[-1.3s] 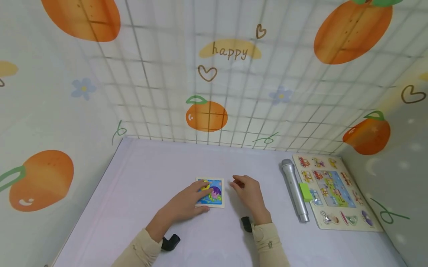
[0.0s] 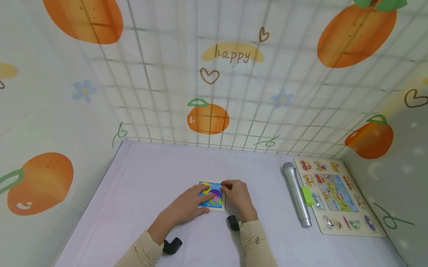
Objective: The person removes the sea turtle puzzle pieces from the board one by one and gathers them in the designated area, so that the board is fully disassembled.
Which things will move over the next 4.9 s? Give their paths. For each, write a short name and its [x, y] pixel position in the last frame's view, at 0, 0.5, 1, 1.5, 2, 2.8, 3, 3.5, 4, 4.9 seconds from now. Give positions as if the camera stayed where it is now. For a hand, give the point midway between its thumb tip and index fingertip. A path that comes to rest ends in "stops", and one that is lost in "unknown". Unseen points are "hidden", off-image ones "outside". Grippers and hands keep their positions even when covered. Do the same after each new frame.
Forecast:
blue jigsaw piece with purple tab: [218, 187] [218, 187] [218, 187] [218, 187] [217, 186] [217, 187] [218, 186] [221, 185] [230, 183] [254, 181]
right hand: [219, 185] [219, 185] [220, 184] [220, 184] [219, 186] [220, 187] [220, 187] [223, 185] [232, 183] [256, 182]

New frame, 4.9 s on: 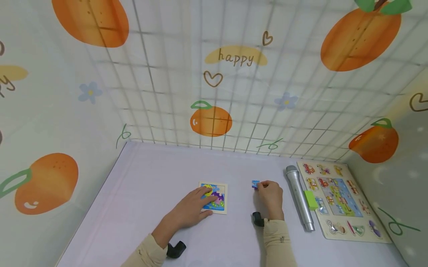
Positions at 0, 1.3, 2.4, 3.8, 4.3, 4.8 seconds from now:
right hand: [258, 185] [262, 185] [262, 186] [258, 184] [249, 184] [239, 184]

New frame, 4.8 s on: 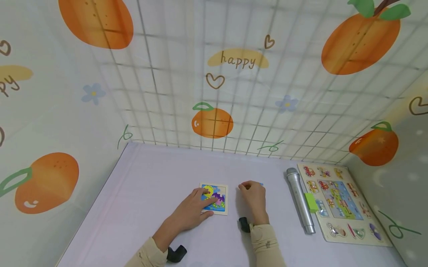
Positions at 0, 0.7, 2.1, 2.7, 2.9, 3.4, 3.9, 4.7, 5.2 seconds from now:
blue jigsaw piece with yellow tab: [214, 190] [214, 190] [214, 190] [214, 188] [214, 187] [218, 186] [225, 184] [238, 184] [244, 184]
right hand: [239, 186] [221, 188] [217, 189] [216, 187] [217, 186] [222, 185] [229, 183] [243, 183] [248, 183]

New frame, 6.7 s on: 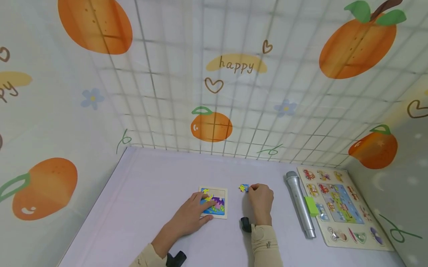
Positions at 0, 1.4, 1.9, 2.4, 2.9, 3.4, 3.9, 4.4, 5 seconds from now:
left hand: [214, 209] [214, 210] [212, 209] [205, 210] stops
right hand: [249, 188] [248, 187] [239, 186] [222, 186] [213, 188] [209, 190] stops

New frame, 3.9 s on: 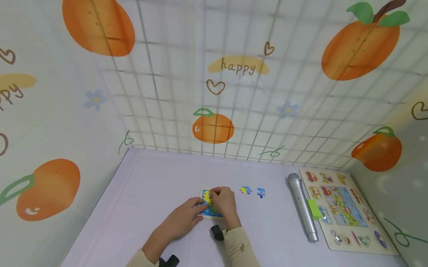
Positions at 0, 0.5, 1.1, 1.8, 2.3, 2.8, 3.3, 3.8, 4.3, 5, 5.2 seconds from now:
jigsaw piece with yellow turtle head: [207, 194] [207, 194] [207, 194] [207, 193] [207, 193] [208, 190] [214, 187] [226, 185] [230, 185] stops
right hand: [209, 191] [209, 192] [209, 191] [207, 193] [207, 192] [208, 189] [215, 185] [228, 183] [232, 184] stops

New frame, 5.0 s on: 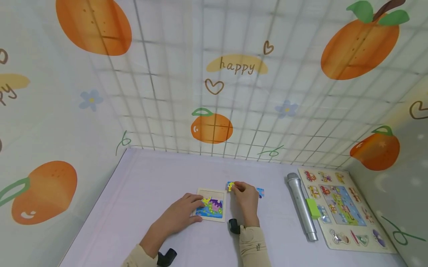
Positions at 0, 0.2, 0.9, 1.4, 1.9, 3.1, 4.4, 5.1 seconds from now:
right hand: [232, 185] [231, 185] [229, 187] [229, 188] [230, 189] [215, 198] stops

